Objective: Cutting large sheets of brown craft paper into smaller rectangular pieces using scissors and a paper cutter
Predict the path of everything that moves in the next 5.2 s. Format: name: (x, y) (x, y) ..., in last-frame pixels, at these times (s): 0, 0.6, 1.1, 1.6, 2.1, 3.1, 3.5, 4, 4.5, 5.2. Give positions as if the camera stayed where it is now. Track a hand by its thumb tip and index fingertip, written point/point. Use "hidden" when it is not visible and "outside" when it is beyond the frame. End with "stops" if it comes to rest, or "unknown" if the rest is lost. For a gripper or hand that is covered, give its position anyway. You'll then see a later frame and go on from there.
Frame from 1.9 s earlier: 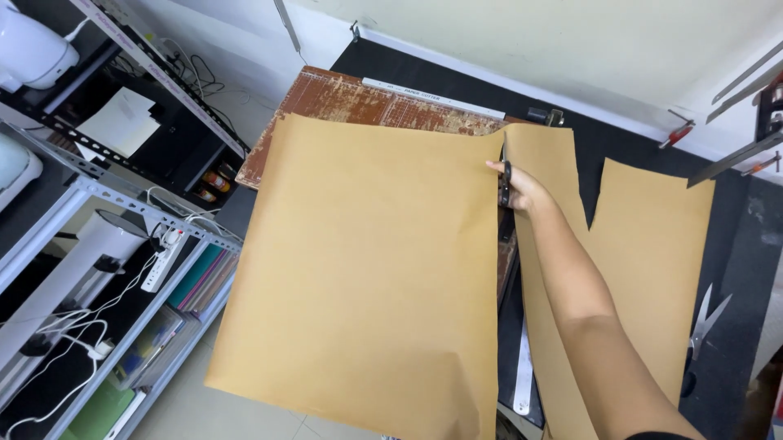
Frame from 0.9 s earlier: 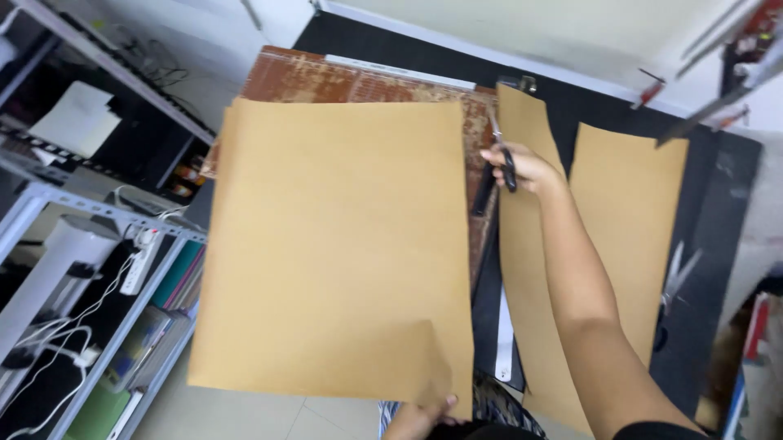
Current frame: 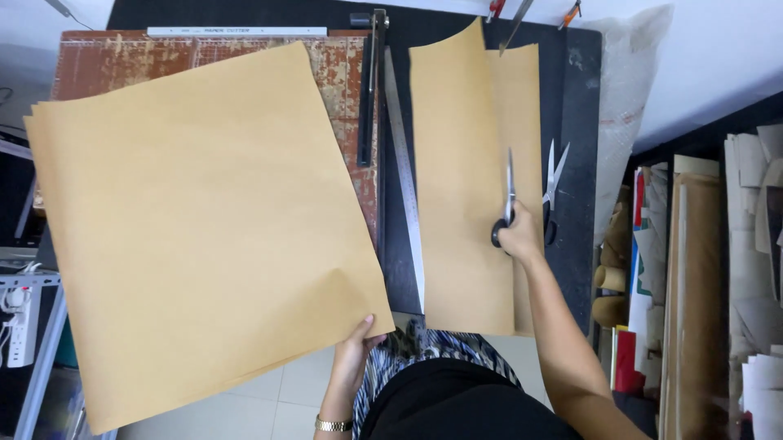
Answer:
black-handled scissors: (509, 208) (532, 221) (380, 317) (321, 375) (289, 357) (271, 352) (268, 337) (265, 360) (268, 346) (240, 354)
stack of large brown paper sheets: (202, 232) (207, 228) (202, 199) (204, 214) (200, 217) (201, 212) (208, 216) (208, 218) (207, 219) (187, 234)
long brown paper strip: (462, 189) (489, 190) (474, 199) stops
left hand: (371, 317)/(375, 312) (315, 334)/(332, 319) (265, 326)/(267, 318) (276, 322)/(277, 316) (273, 329)/(276, 323) (269, 333)/(276, 336) (270, 348)/(278, 347) (264, 345)/(274, 340) (265, 351)/(276, 349) (240, 378)/(253, 384)
right hand: (506, 231)/(501, 219) (505, 232)/(527, 227) (368, 343)/(371, 328) (293, 395)/(318, 381) (271, 375)/(283, 377) (248, 373)/(262, 369) (257, 337)/(265, 349) (262, 351)/(269, 383) (254, 341)/(263, 365) (220, 344)/(224, 358)

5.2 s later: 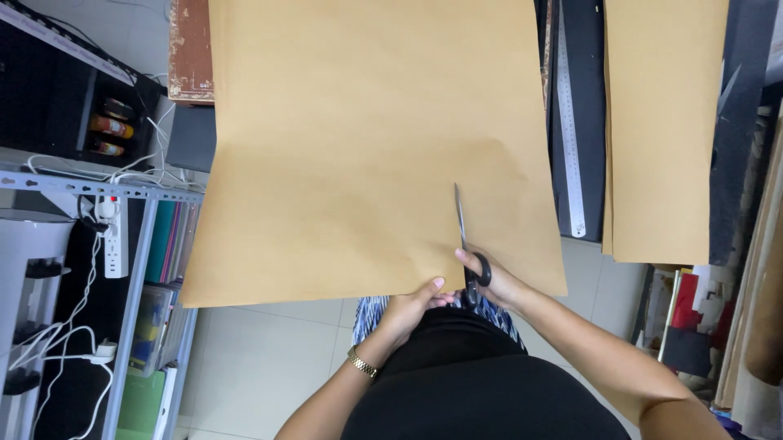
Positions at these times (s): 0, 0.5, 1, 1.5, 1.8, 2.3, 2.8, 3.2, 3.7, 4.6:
black-handled scissors: (465, 249) (467, 229) (465, 233) (468, 223) (473, 194) (466, 186) (468, 171) (471, 148) (472, 122) (460, 87)
stack of large brown paper sheets: (379, 128) (390, 126) (387, 130) (395, 131) (409, 129) (392, 130) (398, 126) (397, 133) (394, 131) (369, 127)
left hand: (443, 277)/(447, 285) (442, 286)/(448, 296) (441, 287)/(450, 297) (441, 289)/(450, 301) (444, 295)/(449, 302) (441, 294)/(448, 306) (439, 297)/(446, 307) (438, 304)/(447, 313) (433, 305)/(440, 314) (431, 298)/(439, 312)
right hand: (452, 238)/(437, 255) (453, 214)/(440, 231) (444, 228)/(436, 231) (443, 226)/(439, 221) (464, 188)/(438, 198) (458, 178)/(447, 193) (448, 174)/(438, 169) (461, 138)/(442, 147) (454, 110)/(435, 123) (436, 87)/(430, 94)

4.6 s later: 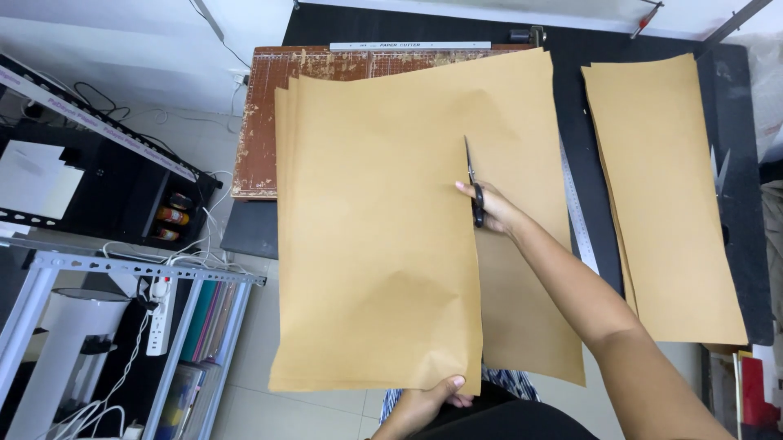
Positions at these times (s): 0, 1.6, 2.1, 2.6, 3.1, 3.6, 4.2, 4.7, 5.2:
black-handled scissors: (473, 183) (463, 130) (464, 111) (502, 112) (598, 312) (579, 364) (679, 332) (674, 321) (611, 254)
stack of large brown paper sheets: (398, 220) hidden hidden (372, 223) (346, 184) stops
long brown paper strip: hidden (512, 224) (512, 224) (512, 224) (515, 217) (519, 232) (598, 204) (583, 186) (590, 188)
small bent brown paper piece: hidden hidden hidden hidden hidden hidden (514, 223) (487, 254) (492, 248)
right hand: (453, 184)/(449, 189) (440, 121)/(440, 130) (440, 103)/(443, 114) (479, 114)/(495, 116) (571, 320)/(586, 321) (553, 376)/(562, 370) (655, 364)/(660, 344) (662, 355)/(663, 333) (588, 268)/(601, 262)

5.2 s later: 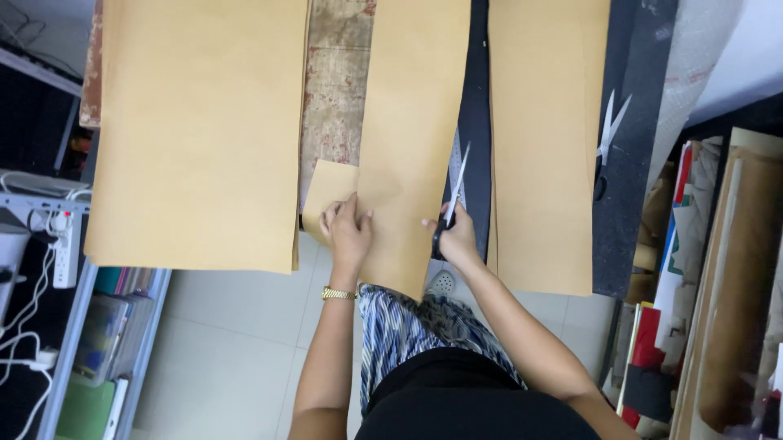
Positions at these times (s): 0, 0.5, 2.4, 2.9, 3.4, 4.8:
black-handled scissors: (450, 208) (587, 221) (658, 364) (687, 347) (562, 249) (336, 218)
stack of large brown paper sheets: (199, 110) (199, 110) (199, 110) (199, 110) (199, 110) (233, 142)
long brown paper strip: (410, 134) (516, 145) (529, 162) (546, 157) (516, 138) (516, 138)
small bent brown paper piece: (330, 196) (353, 205) hidden hidden hidden hidden
left hand: (365, 211)/(355, 194) (349, 219)/(320, 188) (499, 100)/(471, 78) (497, 137)/(487, 110) (181, 228)/(130, 237) (126, 196)/(120, 171)
right hand: (425, 221)/(441, 215) (552, 236)/(563, 221) (613, 361)/(640, 365) (650, 342)/(666, 337) (568, 274)/(555, 246) (345, 226)/(373, 208)

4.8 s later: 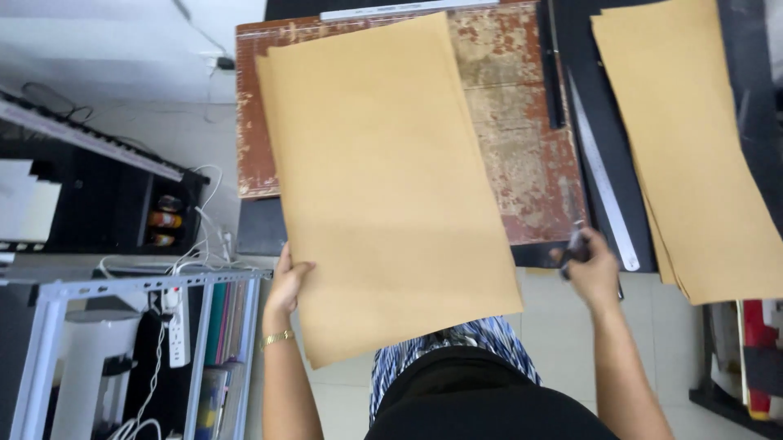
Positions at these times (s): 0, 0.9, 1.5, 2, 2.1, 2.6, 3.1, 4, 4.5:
black-handled scissors: (575, 247) (647, 190) (647, 190) (647, 190) (647, 190) (647, 190) (647, 190) (665, 193) (627, 293)
stack of large brown paper sheets: (385, 189) (400, 191) (399, 171) (494, 46) (512, 44) (442, 120) (443, 160) (451, 162) (456, 176)
left hand: (314, 260)/(296, 236) (338, 295)/(315, 268) (334, 236)/(323, 223) (330, 123)/(267, 81) (339, 120)/(269, 95) (378, 154)/(351, 126) (367, 193)/(351, 172) (454, 332)/(446, 313) (495, 280)/(507, 294)
right hand: (555, 254)/(577, 231) (495, 131)/(492, 116) (474, 108)/(462, 98) outside outside (559, 84)/(553, 72) (629, 228)/(632, 222) (640, 214)/(639, 210) (627, 333)/(606, 351)

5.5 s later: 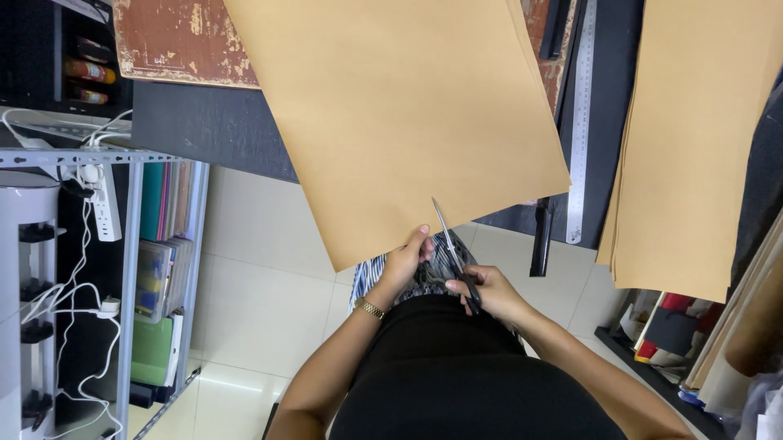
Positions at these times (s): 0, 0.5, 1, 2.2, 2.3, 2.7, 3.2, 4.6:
black-handled scissors: (459, 264) (442, 246) (417, 242) (367, 258) (361, 250) (380, 215) (366, 191) (330, 49)
stack of large brown paper sheets: (398, 92) (399, 92) (399, 97) (384, 98) (382, 96) (393, 89) (389, 97) (369, 135)
left hand: (424, 228)/(432, 250) (425, 235)/(432, 253) (419, 239)/(425, 260) (412, 269)/(420, 298) (417, 277)/(423, 307) (414, 278)/(416, 306) (415, 288)/(415, 314) (410, 312)/(391, 342)
right hand: (446, 284)/(459, 291) (436, 253)/(443, 266) (432, 230)/(436, 253) (395, 220)/(410, 233) (389, 203)/(401, 217) (402, 186)/(400, 180) (401, 152)/(406, 161) (376, 15)/(368, 38)

